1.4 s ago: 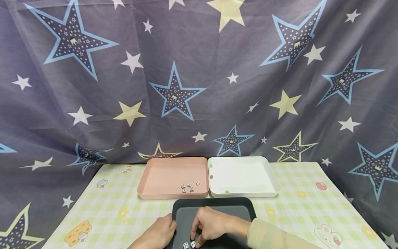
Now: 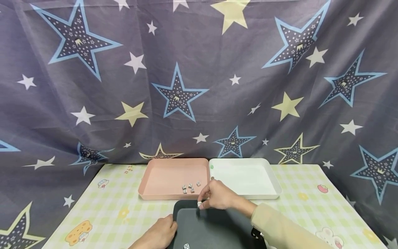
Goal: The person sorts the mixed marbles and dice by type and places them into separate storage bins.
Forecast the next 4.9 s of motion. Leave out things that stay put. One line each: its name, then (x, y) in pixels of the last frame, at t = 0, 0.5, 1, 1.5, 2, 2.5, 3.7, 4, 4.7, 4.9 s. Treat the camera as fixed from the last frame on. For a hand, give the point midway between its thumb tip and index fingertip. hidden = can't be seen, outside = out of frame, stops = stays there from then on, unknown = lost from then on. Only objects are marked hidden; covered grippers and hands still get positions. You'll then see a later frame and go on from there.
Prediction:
white die with black dots: (200, 205) (203, 189) (203, 185) (200, 187) (199, 189) stops
right hand: (194, 204) (198, 190) (199, 186) (195, 186) (194, 182) (196, 184) (190, 210) (188, 216) (183, 239) (183, 242)

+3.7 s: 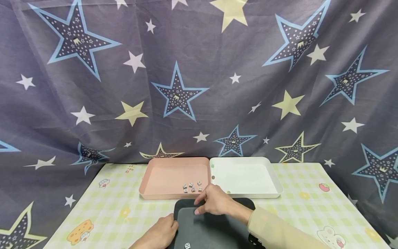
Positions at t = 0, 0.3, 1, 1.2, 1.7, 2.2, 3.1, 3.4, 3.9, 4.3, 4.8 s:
white die with black dots: (187, 246) (187, 246) (187, 246) (187, 246) (187, 245) (189, 242) (191, 215) (188, 206) (186, 195) (185, 190) (184, 189)
right hand: (190, 209) (188, 215) (184, 238) (184, 241) (185, 244) (185, 242) (186, 215) (184, 207) (182, 195) (181, 190) (179, 188)

